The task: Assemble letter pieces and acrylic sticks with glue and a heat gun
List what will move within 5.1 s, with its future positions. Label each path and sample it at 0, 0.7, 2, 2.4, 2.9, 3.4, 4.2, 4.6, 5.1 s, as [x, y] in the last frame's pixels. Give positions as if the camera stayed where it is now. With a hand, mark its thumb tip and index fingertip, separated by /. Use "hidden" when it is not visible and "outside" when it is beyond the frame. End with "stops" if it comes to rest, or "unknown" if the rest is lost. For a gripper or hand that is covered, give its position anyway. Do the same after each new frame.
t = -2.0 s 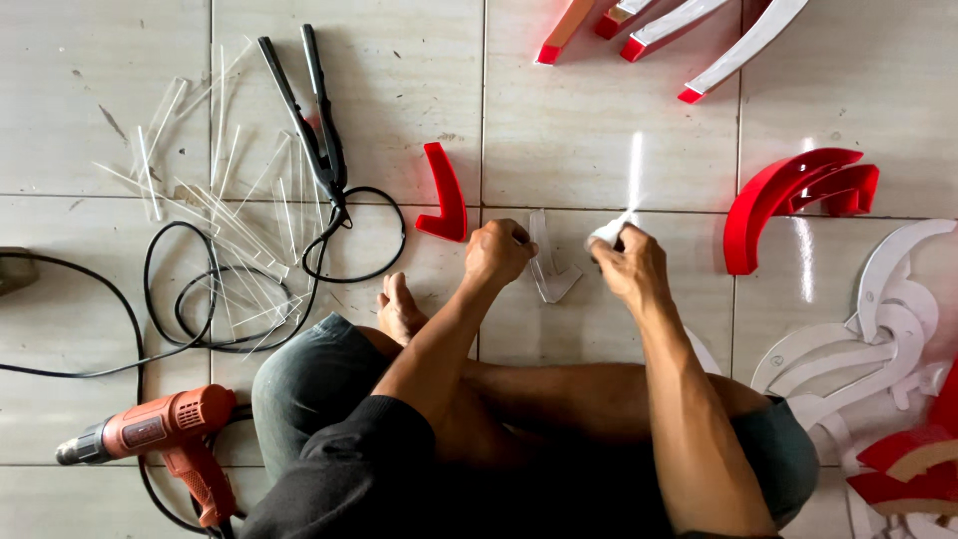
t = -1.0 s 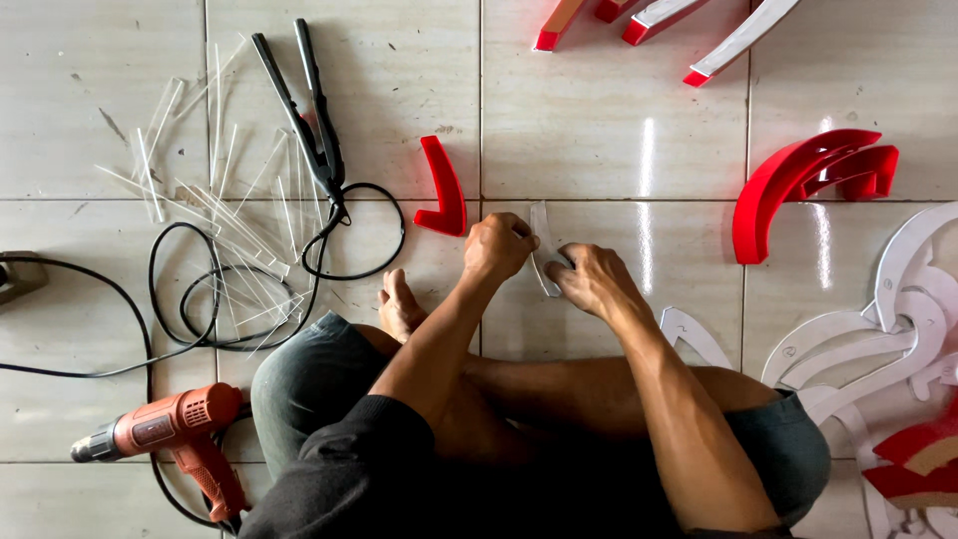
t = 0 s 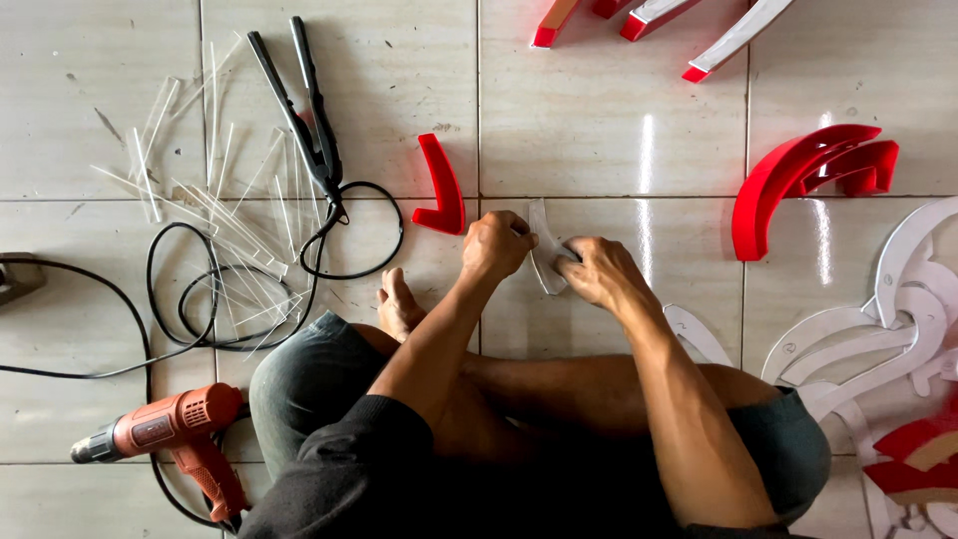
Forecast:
small white glue bottle: [566, 253] [576, 273] [625, 222] stops
white letter piece with clear acrylic rim: [545, 260] [545, 262] [539, 250] [539, 248] [537, 252] [533, 252] [551, 238] [545, 237] [539, 237]
left hand: [532, 239]/[525, 233] [530, 239]/[525, 234] [529, 241]/[524, 235] [529, 240]/[525, 235] [528, 207]/[514, 210] [497, 134]/[487, 129] [536, 247]/[530, 247] [536, 249]/[532, 246] [537, 257]/[536, 247]
right hand: [555, 262]/[562, 255] [570, 286]/[581, 285] [535, 280]/[561, 251] [535, 282]/[559, 256] [547, 281]/[557, 251] [571, 262]/[552, 217] [568, 250]/[572, 215] [556, 251]/[555, 242] [547, 258]/[549, 243]

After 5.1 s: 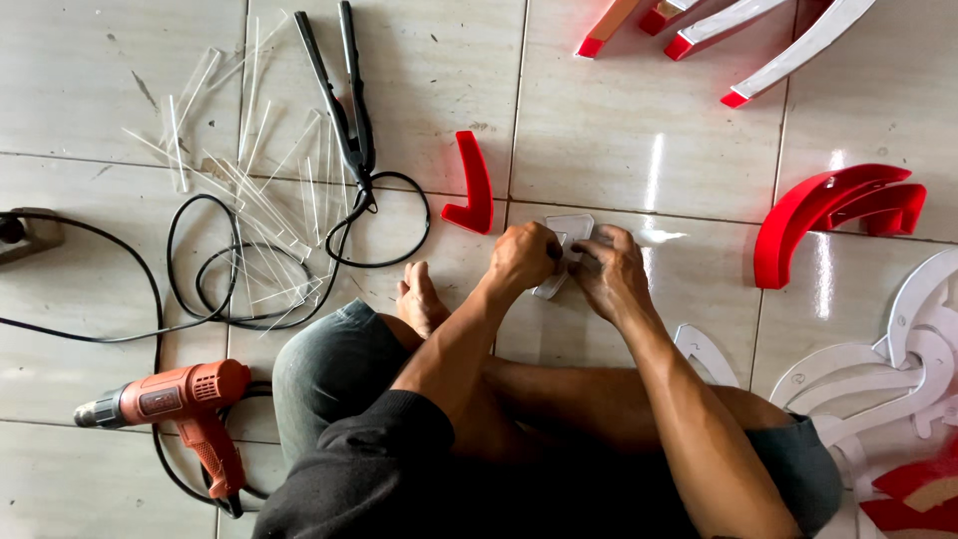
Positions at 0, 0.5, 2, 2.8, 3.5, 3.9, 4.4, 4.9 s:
left hand: [560, 264]/[559, 254] [546, 229]/[558, 212] [548, 243]/[562, 228] [549, 244]/[558, 228] [548, 242]/[559, 228] [548, 244]/[559, 228] [551, 247]/[561, 240] [554, 247]/[563, 244]

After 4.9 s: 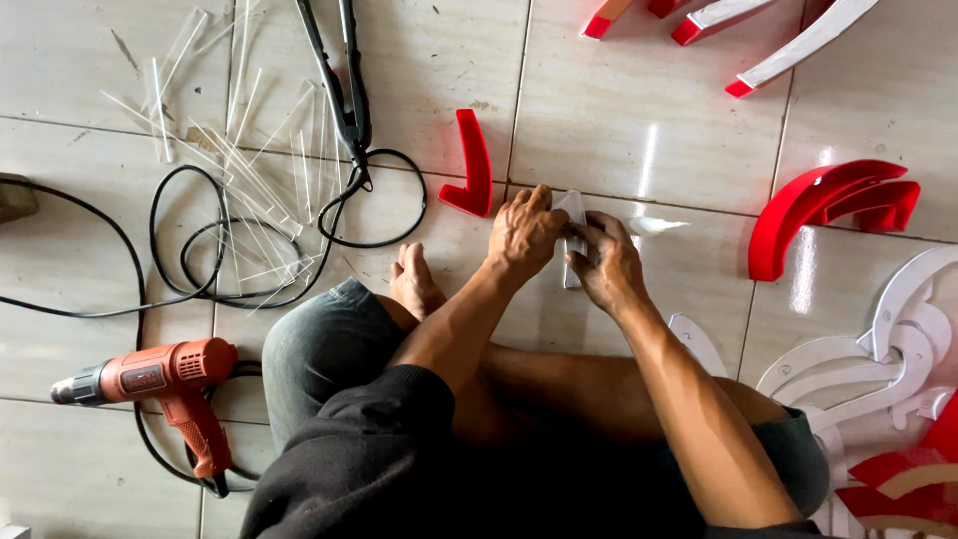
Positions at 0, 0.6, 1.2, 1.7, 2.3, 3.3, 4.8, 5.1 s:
small white glue bottle: [651, 226] [651, 226] [651, 226] [656, 217] [600, 294] [592, 280] [658, 240] [658, 240]
white letter piece with clear acrylic rim: [573, 231] [575, 227] [578, 231] [592, 233] [606, 236] [609, 236] [571, 234] [572, 234]
left hand: [551, 229]/[560, 227] [559, 241]/[573, 221] [562, 241]/[570, 222] [563, 240]/[568, 226] [564, 241]/[570, 226] [565, 240]/[571, 227] [554, 242]/[561, 232] [545, 237]/[565, 205]
right hand: [566, 257]/[568, 228] [553, 254]/[565, 237] [602, 269]/[610, 267] [647, 226]/[662, 216] [599, 314]/[601, 312] [596, 298]/[599, 299] [572, 235]/[587, 219] [571, 237]/[585, 226]

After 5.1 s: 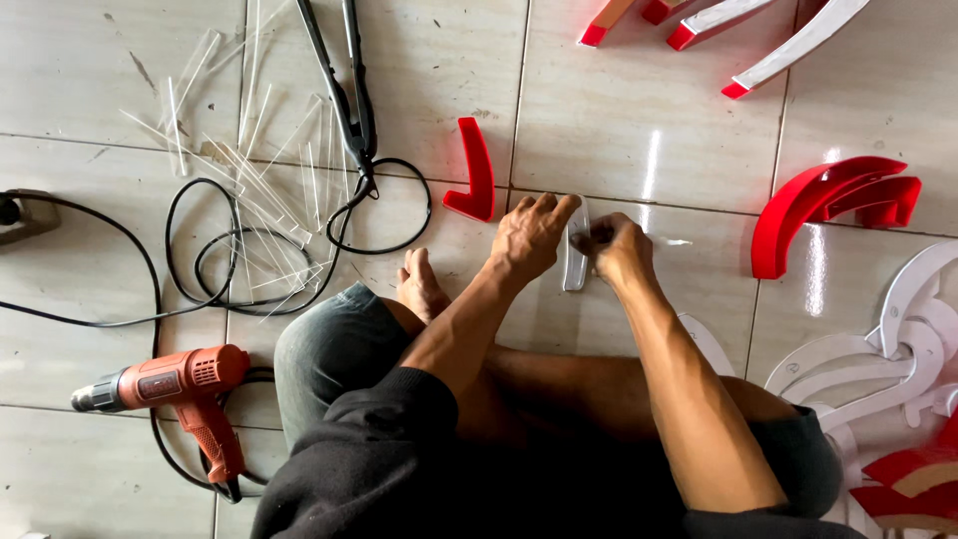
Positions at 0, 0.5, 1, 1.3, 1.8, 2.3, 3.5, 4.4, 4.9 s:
red L-shaped letter shell: [479, 177] [479, 177] [479, 177] [479, 177] [479, 177] [479, 177] [610, 187] [592, 215] [587, 214]
left hand: [550, 242]/[569, 211] [543, 222]/[557, 190] [535, 223]/[557, 188] [535, 221]/[558, 190] [542, 213]/[559, 186] [501, 212]/[479, 156] [560, 198]/[608, 196] [533, 210]/[539, 205] [531, 215]/[538, 211]
right hand: [576, 241]/[590, 231] [576, 237]/[591, 232] [578, 238]/[593, 231] [578, 237]/[592, 231] [595, 239]/[591, 230] [601, 223]/[617, 203] [616, 219]/[604, 207] [583, 263]/[618, 226] [581, 263]/[616, 219]

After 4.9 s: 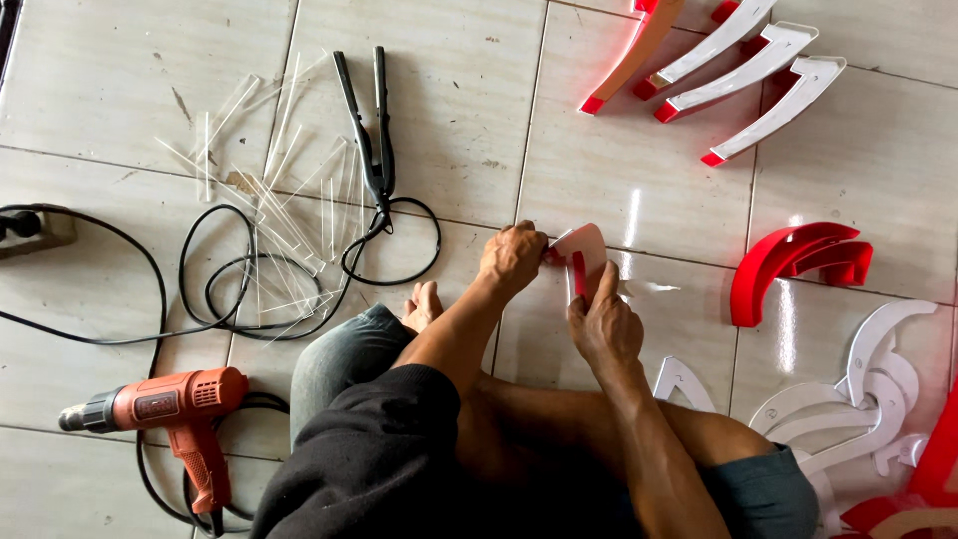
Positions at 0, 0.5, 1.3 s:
right hand: [580, 303]/[613, 264] [577, 307]/[609, 265] [572, 308]/[597, 289]

